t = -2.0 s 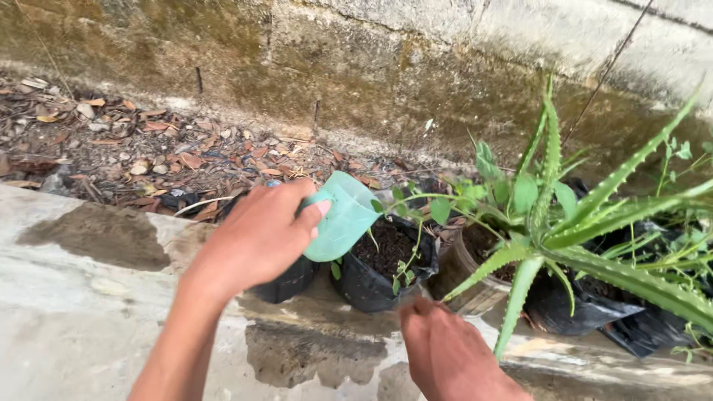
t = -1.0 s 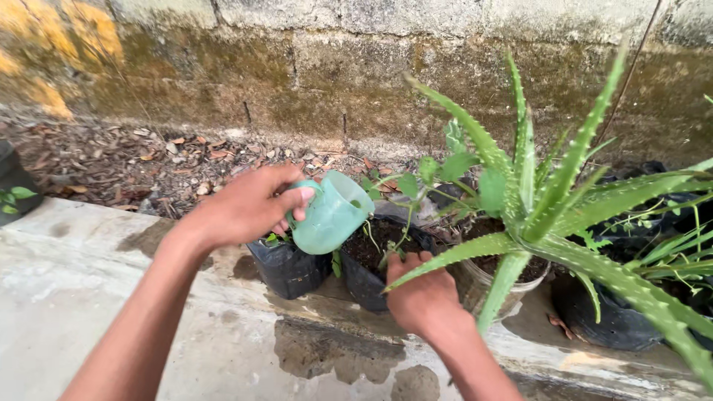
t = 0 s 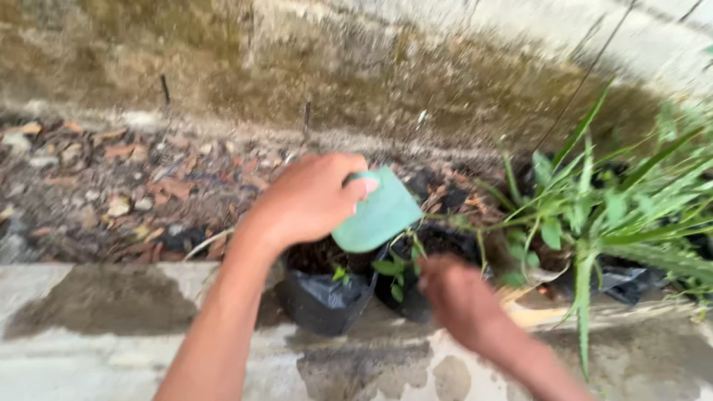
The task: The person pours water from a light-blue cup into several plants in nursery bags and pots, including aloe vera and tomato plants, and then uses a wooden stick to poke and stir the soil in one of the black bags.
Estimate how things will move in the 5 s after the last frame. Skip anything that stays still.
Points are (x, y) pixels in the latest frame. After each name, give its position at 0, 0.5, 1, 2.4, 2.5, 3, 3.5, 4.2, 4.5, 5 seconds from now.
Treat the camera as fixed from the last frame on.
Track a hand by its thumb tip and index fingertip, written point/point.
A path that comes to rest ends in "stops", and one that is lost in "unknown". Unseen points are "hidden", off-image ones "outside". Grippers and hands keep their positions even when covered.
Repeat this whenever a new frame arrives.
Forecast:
light-blue plastic cup: (375, 211) (406, 231) (418, 229) (425, 205) (430, 210) (433, 217) (432, 219) stops
left hand: (374, 183)/(357, 191) (412, 201)/(398, 199) (431, 204)/(416, 201) (411, 190)/(398, 201) (418, 192)/(404, 202) (423, 199)/(409, 205) (425, 202)/(409, 210) stops
right hand: (430, 278)/(420, 259) (455, 278)/(469, 240) (433, 251)/(418, 237) (435, 244)/(420, 229) (434, 241)/(420, 229) (430, 233)/(411, 223) (434, 246)/(422, 234) (441, 252)/(441, 243) (444, 246)/(439, 243) (440, 278)/(454, 258)

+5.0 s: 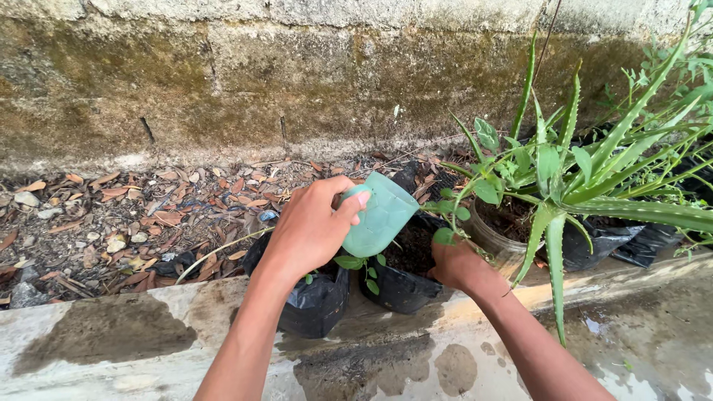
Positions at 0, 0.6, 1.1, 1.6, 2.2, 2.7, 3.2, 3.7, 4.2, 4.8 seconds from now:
light-blue plastic cup: (378, 215) (379, 218) (377, 218) (376, 214) (371, 207) (344, 193) (362, 205) (377, 210) (375, 213) (380, 221)
left hand: (366, 197)/(357, 208) (368, 200)/(359, 211) (366, 199)/(359, 210) (364, 195)/(355, 208) (354, 188)/(349, 196) (322, 173)/(316, 186) (344, 187)/(337, 198) (362, 192)/(353, 199) (364, 195)/(353, 200) (369, 203)/(366, 203)
right hand: (430, 270)/(441, 248) (420, 249)/(428, 242) (426, 245)/(428, 241) (446, 248)/(435, 241) (436, 253)/(444, 263) (370, 195)/(365, 192) (415, 236)/(403, 243) (390, 261)/(381, 246) (388, 258)/(385, 233) (421, 265)/(421, 261)

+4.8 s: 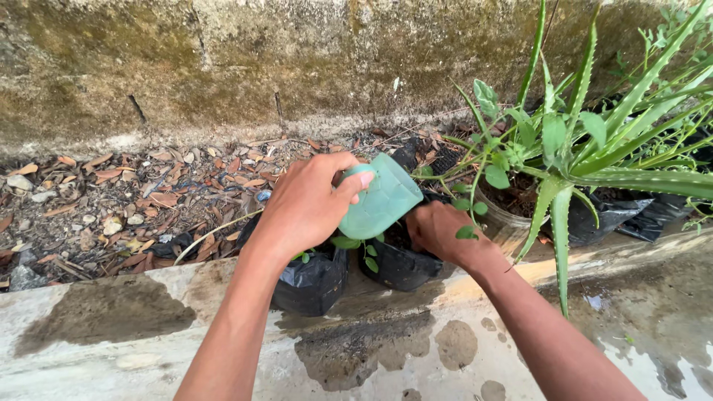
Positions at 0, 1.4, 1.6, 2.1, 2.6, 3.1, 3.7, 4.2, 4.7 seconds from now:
light-blue plastic cup: (378, 197) (376, 199) (373, 202) (395, 195) (397, 189) (389, 185) (382, 187) (377, 186) (369, 183)
left hand: (366, 178)/(363, 178) (364, 181)/(355, 185) (365, 181)/(358, 176) (397, 180)/(385, 174) (396, 174)/(382, 170) (382, 167)/(367, 165) (374, 171)/(359, 171) (368, 166)/(352, 167) (358, 165)/(344, 169)
right hand: (422, 243)/(422, 238) (426, 221)/(427, 220) (423, 216)/(428, 214) (417, 200)/(408, 202) (419, 197)/(415, 201) (428, 202)/(432, 198) (419, 205)/(432, 209) (419, 220)/(423, 216) (408, 205)/(420, 195)

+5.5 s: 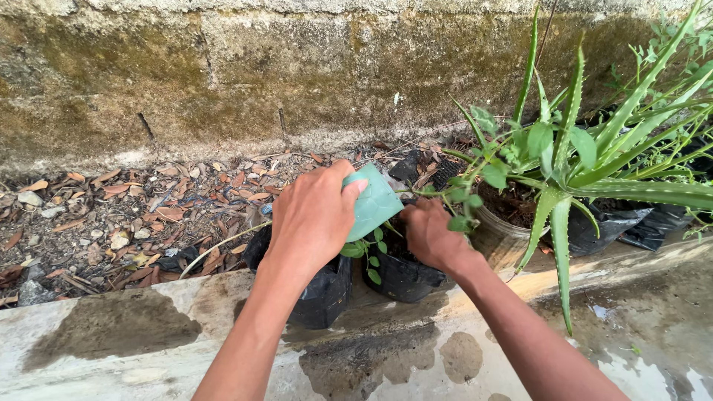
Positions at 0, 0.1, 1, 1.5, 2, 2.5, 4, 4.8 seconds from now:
light-blue plastic cup: (369, 200) (369, 200) (380, 207) (394, 206) (406, 196) (391, 194) (396, 200) (389, 199)
left hand: (359, 183)/(346, 185) (360, 182)/(348, 182) (373, 191)/(356, 195) (394, 194)/(378, 192) (401, 194)/(396, 177) (382, 179)/(368, 176) (390, 186)/(376, 184) (383, 186)/(368, 185)
right hand: (408, 223)/(407, 221) (413, 228)/(396, 209) (442, 227)/(423, 210) (414, 217)/(406, 218) (409, 213)/(404, 220) (422, 221)/(425, 221) (425, 228)/(448, 231) (439, 239)/(464, 237)

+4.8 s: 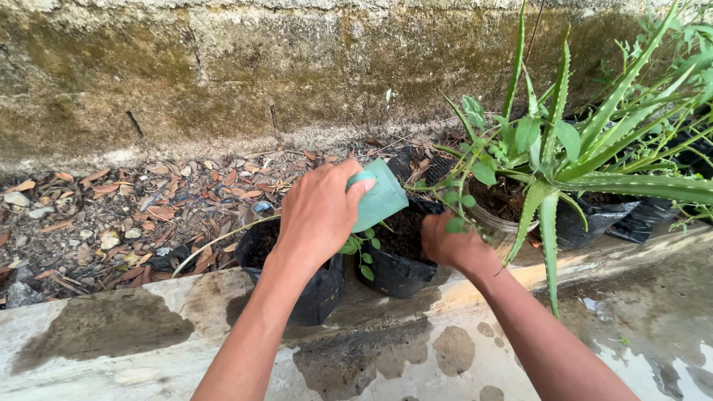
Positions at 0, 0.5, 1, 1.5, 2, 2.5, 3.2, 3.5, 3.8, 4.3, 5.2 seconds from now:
light-blue plastic cup: (375, 195) (378, 195) (373, 196) (370, 196) (378, 191) (394, 183) (387, 192) (391, 196) (392, 197) (375, 197) (371, 196)
left hand: (369, 183)/(355, 182) (369, 182)/(357, 178) (367, 185)/(355, 181) (362, 187)/(348, 184) (377, 185)/(365, 176) (390, 184)/(386, 169) (384, 187)/(372, 181) (384, 194)/(378, 181) (386, 198)/(383, 183) (370, 189)/(357, 182) (363, 189)/(354, 184)
right hand: (430, 236)/(454, 233) (430, 215)/(451, 222) (434, 212)/(455, 221) (435, 220)/(420, 215) (405, 206)/(393, 205) (406, 197)/(394, 201) (409, 198)/(409, 205) (406, 208)/(403, 215) (406, 208)/(398, 209) (406, 208)/(399, 211) (421, 226)/(399, 214)

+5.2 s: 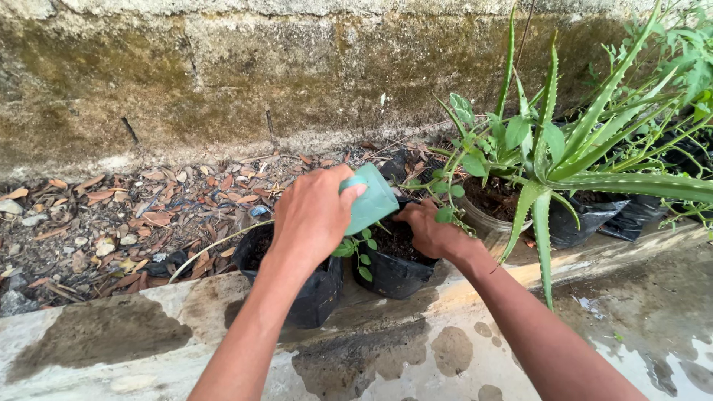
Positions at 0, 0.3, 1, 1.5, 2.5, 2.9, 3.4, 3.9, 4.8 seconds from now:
light-blue plastic cup: (368, 197) (370, 192) (373, 199) (371, 199) (364, 197) (355, 187) (332, 172) (297, 179) (288, 184)
left hand: (359, 189)/(350, 185) (361, 184)/(349, 178) (365, 189)/(354, 185) (364, 188)/(351, 185) (358, 186)/(349, 179) (347, 176)/(339, 169) (321, 159)/(311, 155) (288, 166)/(277, 165) (276, 170)/(268, 172)
right hand: (417, 226)/(395, 215) (433, 212)/(434, 201) (435, 221)/(428, 237) (421, 245)/(427, 240) (411, 222)/(406, 225) (406, 234)/(415, 243) (359, 205)/(358, 205) (342, 214)/(331, 214) (335, 208)/(333, 197)

